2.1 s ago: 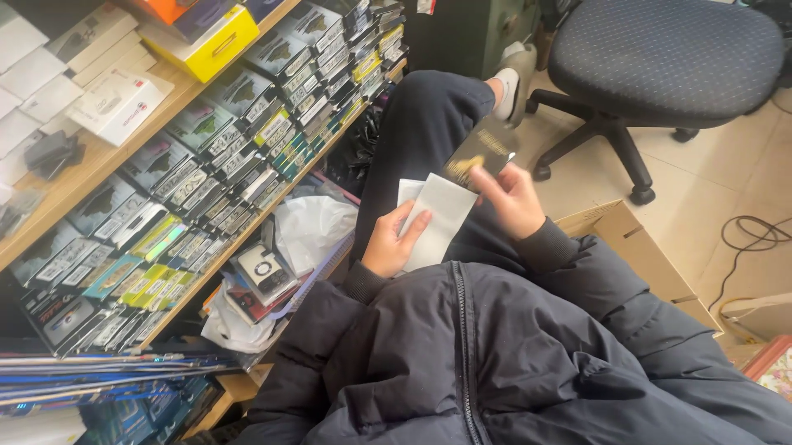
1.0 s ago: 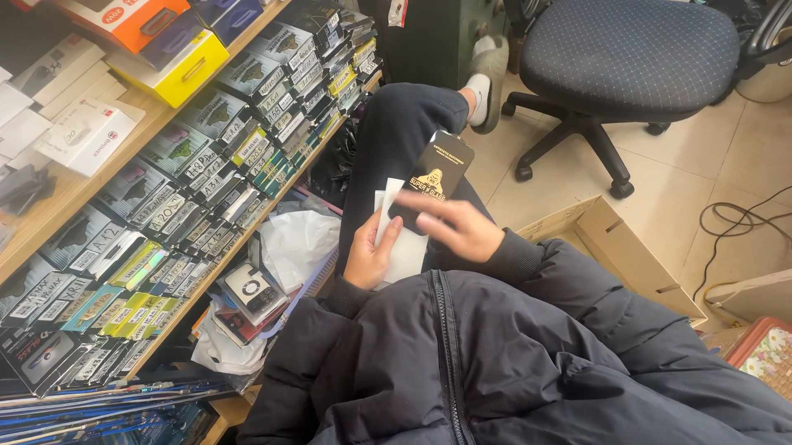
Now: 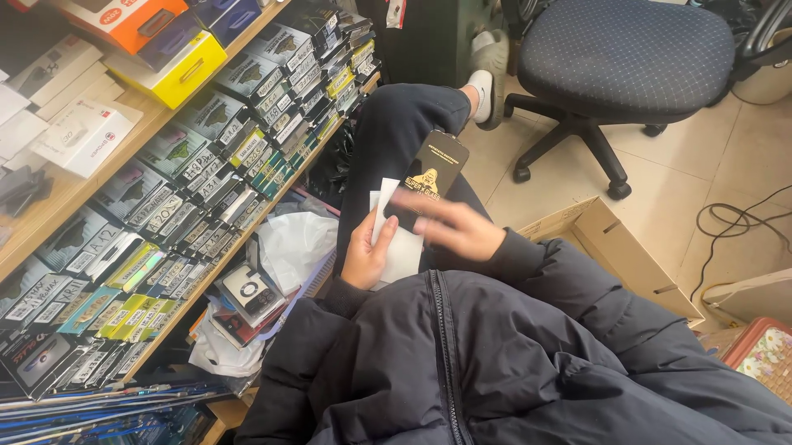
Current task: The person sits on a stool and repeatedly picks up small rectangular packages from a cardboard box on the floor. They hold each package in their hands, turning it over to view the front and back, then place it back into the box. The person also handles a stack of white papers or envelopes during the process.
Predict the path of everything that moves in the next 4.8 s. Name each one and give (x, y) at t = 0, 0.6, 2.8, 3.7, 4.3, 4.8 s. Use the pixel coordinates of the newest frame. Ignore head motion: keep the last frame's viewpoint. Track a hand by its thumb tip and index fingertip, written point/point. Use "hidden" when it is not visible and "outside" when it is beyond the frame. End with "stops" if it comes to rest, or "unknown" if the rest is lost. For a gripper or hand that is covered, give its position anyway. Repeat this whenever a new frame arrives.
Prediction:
black screen protector with gold print: (428, 180) (430, 183) (422, 172) (421, 176) stops
right hand: (418, 221)/(400, 188) (413, 233)/(391, 205) (636, 96)/(615, 108) (620, 76)/(563, 105) (416, 221)/(398, 188) (409, 214)/(389, 189)

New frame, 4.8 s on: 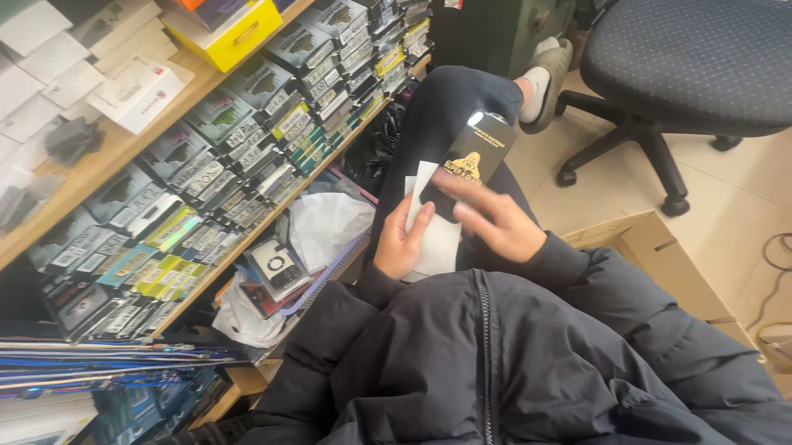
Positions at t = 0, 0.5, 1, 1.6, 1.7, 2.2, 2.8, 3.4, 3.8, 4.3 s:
left hand: (431, 201)/(442, 206) (431, 198)/(443, 197) (433, 200)/(447, 201) (421, 197)/(435, 196) (417, 199)/(431, 199) (424, 198)/(437, 198) (431, 197)/(441, 203) (433, 199)/(445, 202) (418, 196)/(430, 195) (412, 196)/(426, 196)
right hand: (455, 207)/(437, 178) (467, 194)/(450, 166) (471, 188)/(456, 154) (456, 213)/(440, 183) (452, 222)/(429, 204) (451, 214)/(429, 190) (455, 210)/(434, 181) (477, 187)/(466, 150) (453, 214)/(429, 191) (452, 224)/(427, 205)

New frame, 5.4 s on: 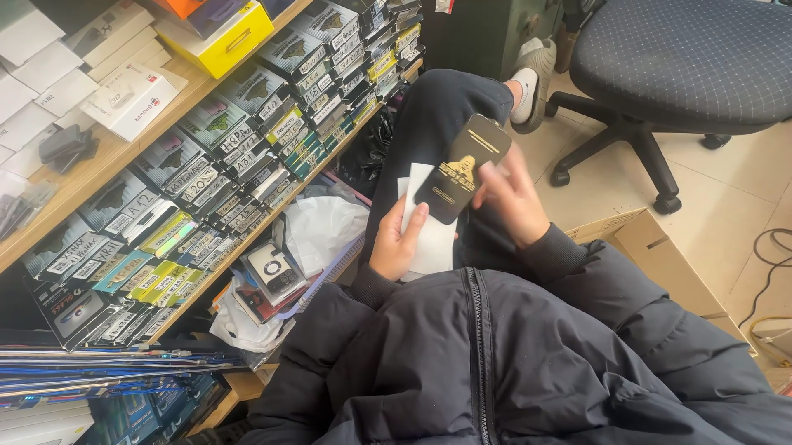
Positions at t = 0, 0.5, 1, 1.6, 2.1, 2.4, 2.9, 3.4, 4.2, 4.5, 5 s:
black screen protector with gold print: (463, 168) (468, 181) (507, 142) (493, 151) (486, 158) (467, 174) (477, 163) hidden hidden hidden hidden
white paper sleeve: (432, 230) (441, 239) (446, 236) (445, 235) (446, 236) (450, 235) (447, 230) (455, 213) (647, 225) (636, 284) (588, 290)
white paper sleeve: (402, 188) (414, 187) (425, 191) (420, 191) (417, 194) (418, 195) (416, 199) (417, 201) (432, 228) stops
right hand: (484, 165)/(502, 149) (460, 181)/(461, 183) (509, 156)/(504, 150) (499, 165)/(491, 153) (494, 164)/(484, 163) (466, 179)/(466, 192) (471, 177)/(496, 116) (474, 181)/(485, 139) (676, 208)/(677, 209) (667, 282)/(670, 283) (601, 297)/(606, 294)

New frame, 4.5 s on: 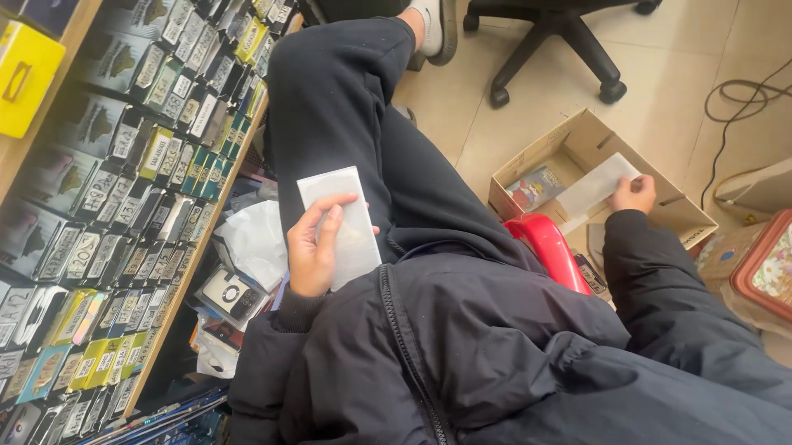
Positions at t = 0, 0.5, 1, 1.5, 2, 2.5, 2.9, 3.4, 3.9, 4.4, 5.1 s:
white paper sleeve: (596, 188) (554, 207) hidden hidden hidden hidden hidden hidden hidden hidden hidden
white paper sleeve: (342, 226) (341, 225) (339, 227) (338, 227) (351, 228) (357, 230) (365, 219) (354, 222) (340, 228) (339, 241) (335, 239)
black screen protector with gold print: hidden hidden hidden hidden hidden hidden hidden (365, 147) (403, 105) (359, 177) (353, 175)
left hand: (338, 209)/(356, 201) (335, 207)/(354, 198) (331, 210)/(352, 200) (333, 213)/(350, 197) (357, 217)/(354, 188) (366, 228)/(334, 175) (369, 226)/(357, 197) (360, 218)/(358, 222) (348, 222)/(353, 233) (335, 210)/(346, 234) (327, 208)/(342, 230)
right hand: (625, 177)/(628, 177) (568, 211)/(572, 205) (558, 213)/(562, 211) (548, 191)/(551, 191) (382, 146)/(369, 147) (366, 189)/(363, 190) (374, 166)/(379, 172) (362, 163)/(376, 175) (415, 105)/(432, 127) (370, 162)/(375, 161) (376, 163)/(356, 122)

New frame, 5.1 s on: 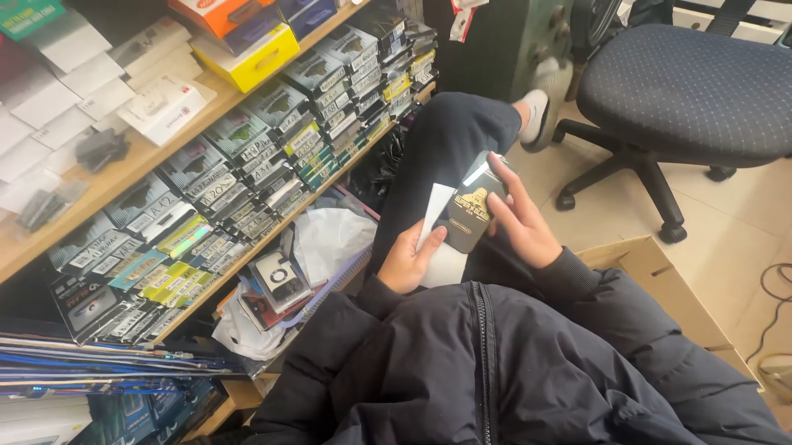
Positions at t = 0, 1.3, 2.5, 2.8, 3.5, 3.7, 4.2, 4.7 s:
left hand: (448, 217)/(447, 241) (448, 220)/(454, 241) (424, 213)/(434, 232) (442, 214)/(451, 237) (431, 214)/(443, 232) (443, 218)/(457, 240) (434, 215)/(445, 232) (435, 214)/(444, 230)
right hand: (490, 201)/(485, 166) (486, 205)/(480, 169) (461, 249)/(439, 237) (485, 208)/(481, 170) (464, 249)/(441, 222) (478, 214)/(470, 176) (478, 214)/(477, 168) (478, 214)/(468, 182)

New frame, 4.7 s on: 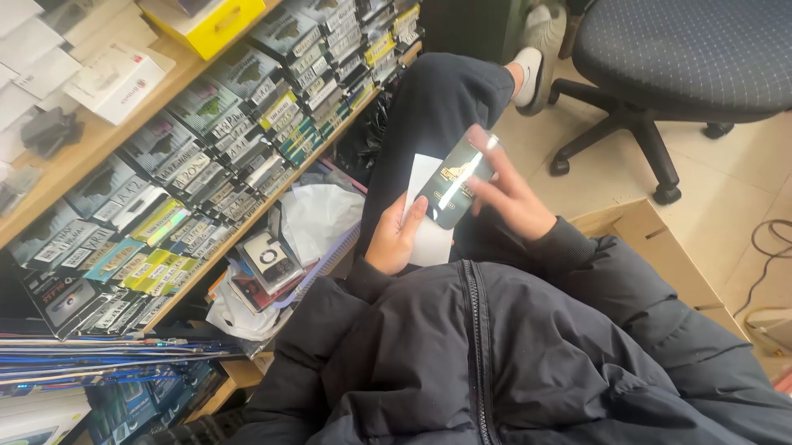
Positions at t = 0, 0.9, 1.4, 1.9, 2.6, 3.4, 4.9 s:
right hand: (470, 184)/(460, 150) (469, 185)/(459, 145) (461, 206)/(443, 172) (458, 215)/(436, 188) (451, 221)/(429, 187) (462, 190)/(455, 159) (455, 210)/(436, 174)

